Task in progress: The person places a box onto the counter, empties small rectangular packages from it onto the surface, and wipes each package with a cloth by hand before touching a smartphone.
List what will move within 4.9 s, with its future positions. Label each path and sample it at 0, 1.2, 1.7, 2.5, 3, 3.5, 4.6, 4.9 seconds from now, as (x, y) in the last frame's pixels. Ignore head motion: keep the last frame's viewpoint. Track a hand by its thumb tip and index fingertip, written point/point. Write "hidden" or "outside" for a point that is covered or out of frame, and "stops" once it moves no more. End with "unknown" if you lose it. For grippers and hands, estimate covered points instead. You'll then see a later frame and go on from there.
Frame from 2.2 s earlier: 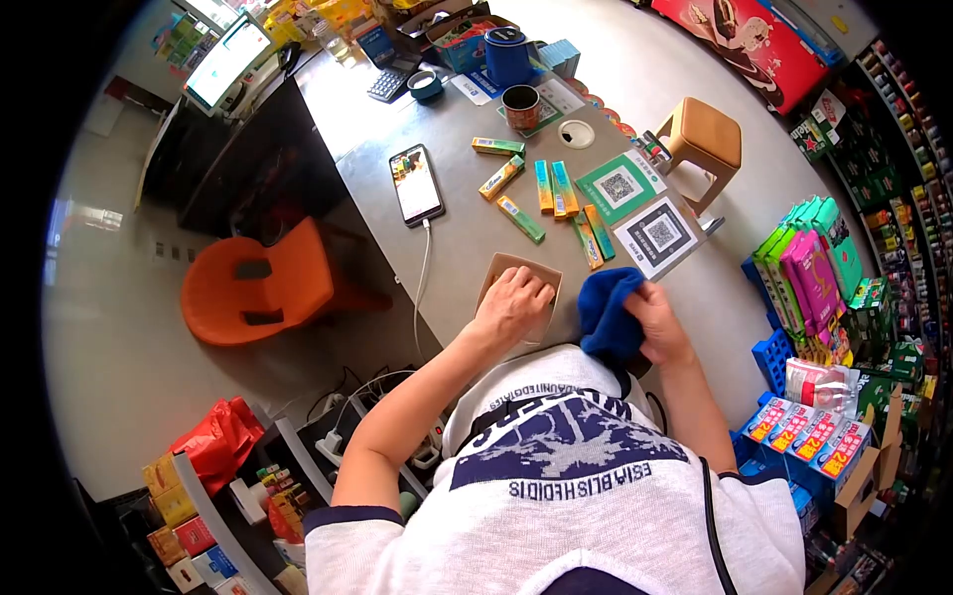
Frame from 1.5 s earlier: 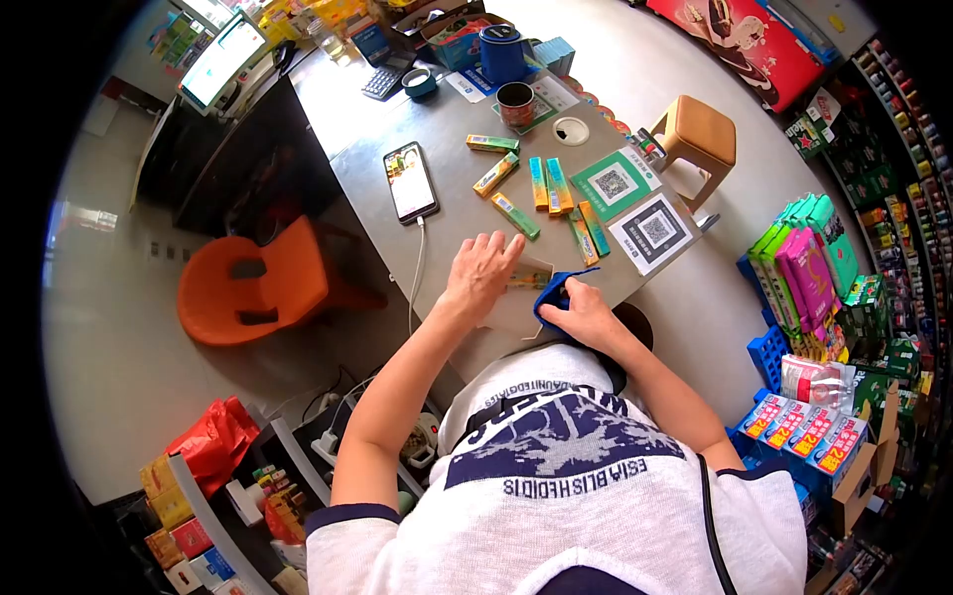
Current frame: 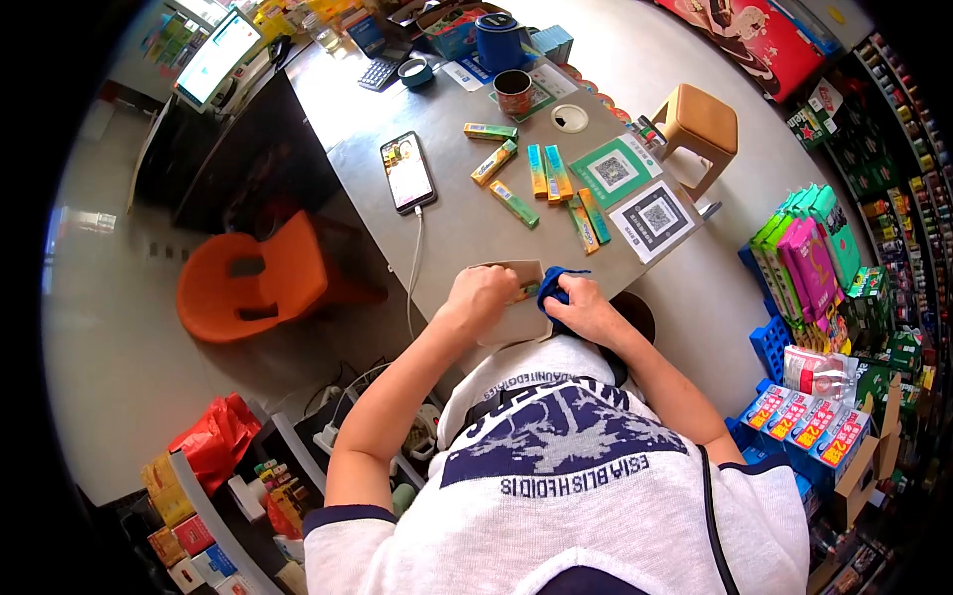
blue cloth: (554, 290) (578, 290) (596, 294) (658, 283) (668, 279) (653, 276) (649, 252) (661, 242)
slim orange and teal package: (526, 290) (477, 206) (488, 205) (464, 195) stops
slim orange and teal package: (514, 204) (514, 204) (514, 204) (512, 212) (501, 216) (623, 246) (601, 263) (624, 258)
left hand: (499, 296)/(502, 289) (481, 228)/(471, 211) (519, 190)/(494, 175) (526, 192)/(496, 176) (519, 187)/(496, 176) (605, 261)/(597, 253) (615, 283)/(604, 250) (616, 302)/(622, 261)
right hand: (546, 301)/(558, 298) (570, 273)/(578, 278) (595, 272)/(592, 282) (729, 264)/(704, 234) (721, 266)/(694, 238) (659, 256)/(630, 235) (631, 243)/(643, 208) (677, 217)/(646, 209)

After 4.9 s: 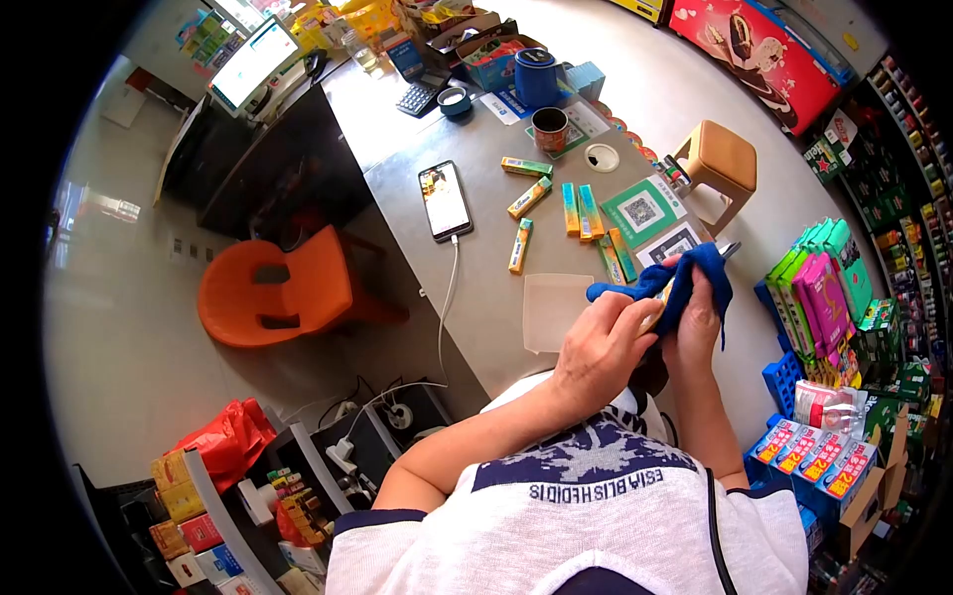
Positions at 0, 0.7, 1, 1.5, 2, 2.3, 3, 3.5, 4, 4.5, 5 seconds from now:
blue cloth: (688, 286) (697, 314) (713, 326) (689, 362) (678, 344) (651, 321) (638, 321) (625, 332) (663, 301) (681, 315) (675, 314)
slim orange and teal package: (660, 303) (653, 310) (649, 291) (688, 247) (641, 290) (641, 270) (630, 263) (620, 251) (631, 274) (649, 289) (642, 294)
left hand: (645, 340)/(655, 304) (675, 339)/(674, 306) (672, 324)/(666, 294) (712, 283)/(693, 247) (639, 280)/(637, 243) (632, 278)/(639, 242) (621, 268)/(635, 241) (611, 263)/(617, 231) (643, 319)/(635, 256) (627, 323)/(639, 270) (625, 324)/(629, 273)
right hand: (703, 264)/(676, 255) (687, 336)/(678, 265) (730, 327)/(725, 314) (730, 314)/(702, 297) (685, 284)/(649, 260) (607, 294)/(626, 251) (601, 307)/(620, 263) (597, 299)/(600, 260) (638, 274)/(638, 248) (648, 285)/(652, 263) (635, 287)/(643, 261)

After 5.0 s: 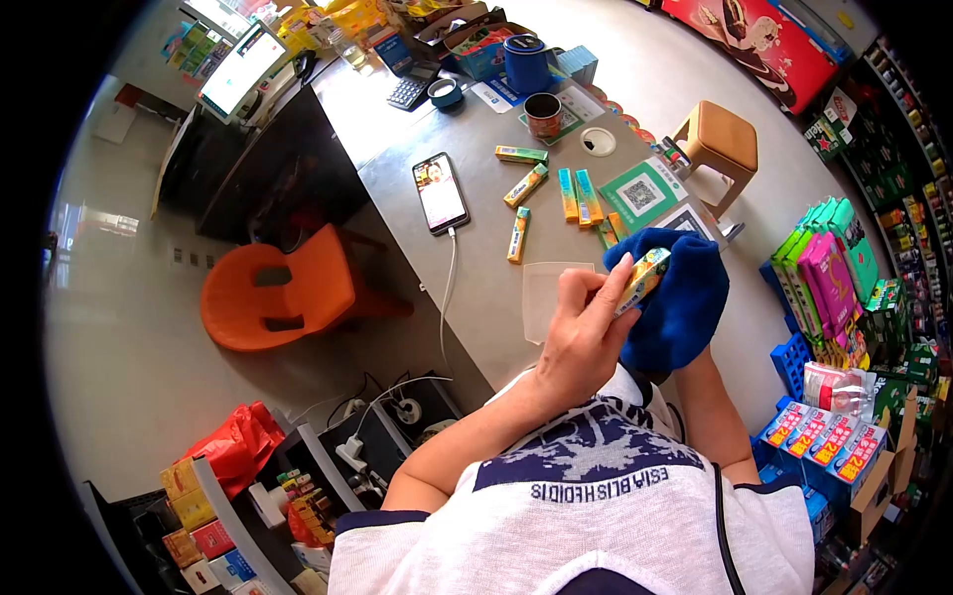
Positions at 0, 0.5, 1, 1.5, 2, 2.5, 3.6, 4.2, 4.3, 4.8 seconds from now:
blue cloth: (677, 300) (666, 300) (657, 304) (677, 310) (676, 316) (660, 307) (665, 321) (668, 315) (666, 316) (695, 306)
slim orange and teal package: (640, 281) (620, 286) (619, 277) (636, 298) (627, 307) (621, 290) (616, 293) (623, 293) (625, 296) (647, 289)
left hand: (626, 312)/(628, 259) (601, 284)/(620, 269) (604, 287)/(617, 265) (614, 300)/(635, 296) (608, 295)/(639, 298) (601, 284)/(619, 277) (612, 293)/(620, 257) (632, 313)/(624, 268) (634, 315)/(627, 265) (628, 316)/(638, 279)
right hand: (636, 273)/(643, 246) (622, 283)/(633, 245) (608, 307)/(615, 274) (625, 298)/(623, 278) (618, 310)/(625, 278) (611, 293)/(620, 260) (615, 312)/(631, 276) (623, 299)/(637, 266) (619, 311)/(638, 273) (700, 263)/(662, 256)

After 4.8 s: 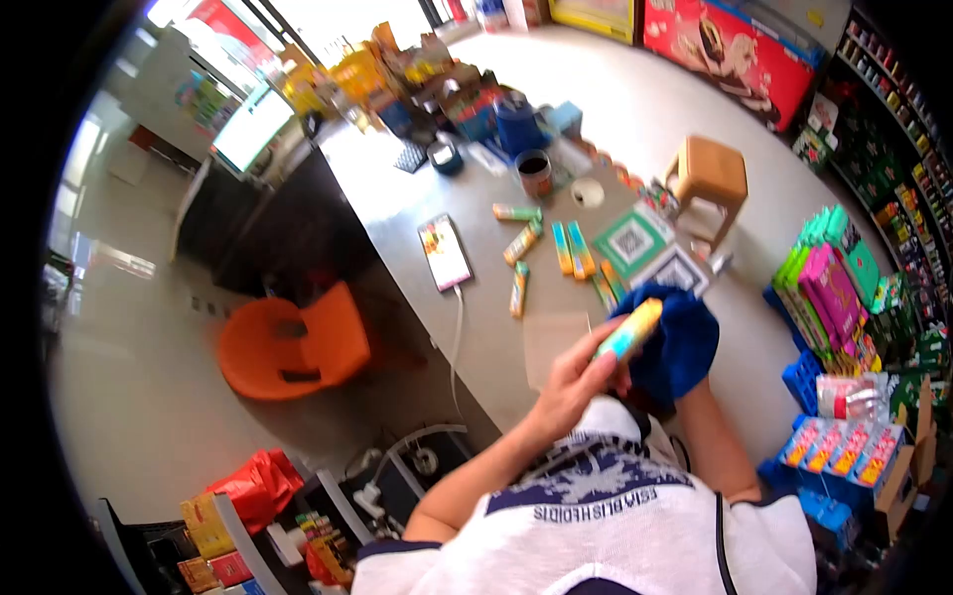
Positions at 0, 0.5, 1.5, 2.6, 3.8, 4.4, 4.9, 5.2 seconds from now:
blue cloth: (675, 342) (661, 330) (662, 350) (679, 348) (637, 328) (645, 329) (635, 331) (650, 338)
slim orange and teal package: (628, 332) (614, 324) (612, 334) (496, 287) hidden (535, 304) stops
slim orange and teal package: (523, 241) (523, 241) (523, 241) (523, 241) (559, 269) (600, 309) (590, 319) (594, 332)
left hand: (612, 357)/(621, 323) (618, 361)/(613, 306) (590, 346)/(608, 324) (495, 293)/(501, 289) (557, 293)/(538, 280) (590, 354)/(587, 343) (579, 356)/(570, 334) (584, 363)/(575, 345)
right hand: (675, 302)/(642, 301) (619, 326)/(632, 286) (611, 333)/(618, 306) (688, 301)/(662, 311) (610, 307)/(621, 292) (601, 304)/(602, 281) (586, 327)/(604, 297) (602, 307)/(605, 293)

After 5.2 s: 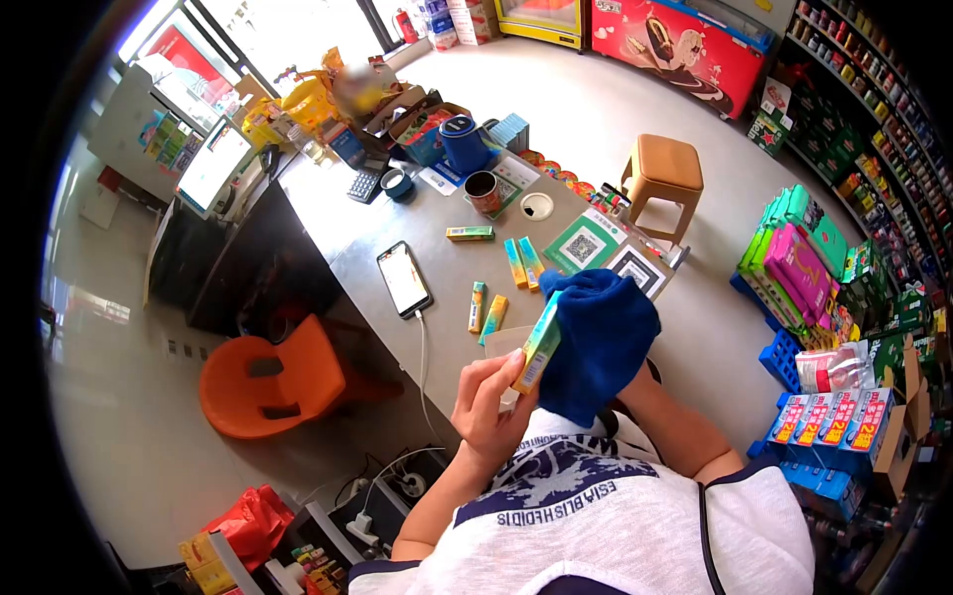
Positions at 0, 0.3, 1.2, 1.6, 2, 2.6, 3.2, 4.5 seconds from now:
blue cloth: (599, 341) (606, 335) (588, 343) (590, 344) (605, 339) (604, 355) (602, 353) (611, 362)
slim orange and teal package: (539, 342) (544, 346) (534, 337) (532, 348) (540, 366) (531, 375) (531, 390) (530, 392)
left hand: (535, 373)/(520, 357) (535, 378)/(515, 359) (529, 364)/(540, 356) (527, 372)/(535, 373) (521, 375)/(564, 384) (503, 380)/(547, 406) (503, 384)/(555, 392) (514, 384)/(549, 374)
right hand: (547, 316)/(550, 302) (554, 352)/(554, 309) (531, 338)/(527, 303) (531, 338)/(536, 312) (553, 325)/(556, 310) (544, 363)/(549, 328) (547, 371)/(546, 331) (551, 390)/(553, 364)

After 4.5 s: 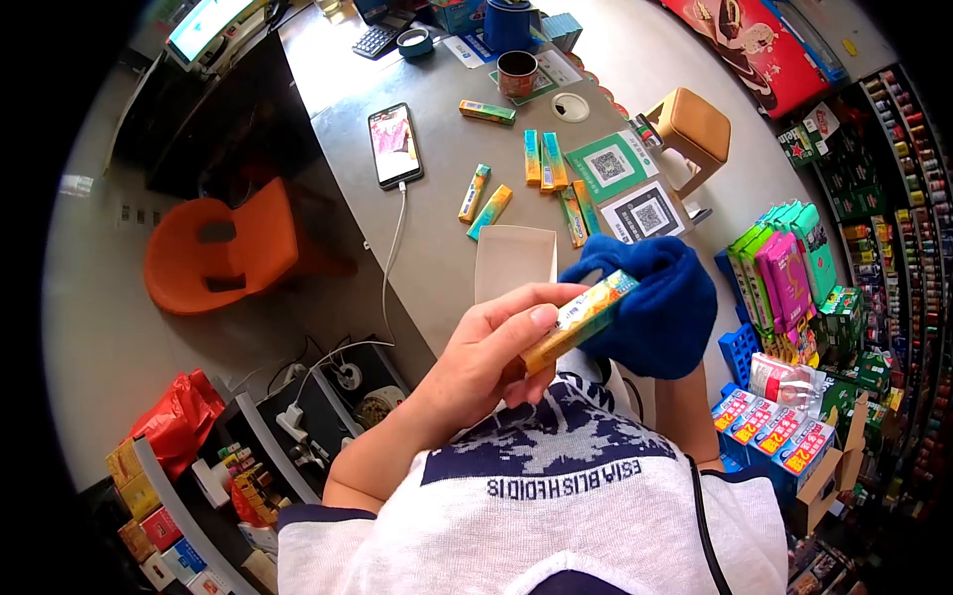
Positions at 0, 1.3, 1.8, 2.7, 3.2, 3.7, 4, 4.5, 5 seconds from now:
small open cardboard box: (515, 260) (515, 260) (515, 260) (515, 260) (515, 260) (515, 260) (515, 260) (515, 260) (536, 237)
blue cloth: (655, 305) (629, 308) (629, 300) (654, 275) (665, 255) (647, 245) (642, 243) (623, 231) (723, 238)
slim orange and teal package: (579, 320) (541, 271) (585, 290) (686, 280) (700, 265) (677, 254) (672, 255) (651, 247) (770, 285)
left hand: (549, 301)/(582, 297) (538, 257)/(529, 222) (584, 294)/(566, 222) (568, 317)/(569, 285) (431, 218)/(414, 192) (437, 207)/(420, 181) (438, 206)/(421, 181) (486, 245)/(460, 203) (509, 256)/(495, 213)
right hand: (573, 317)/(582, 285) (557, 329)/(564, 286) (575, 278)/(588, 242) (669, 248)/(678, 227) (733, 228)/(691, 199) (709, 214)/(664, 189) (705, 214)/(655, 190) (695, 195)/(639, 169) (762, 209)/(719, 175)

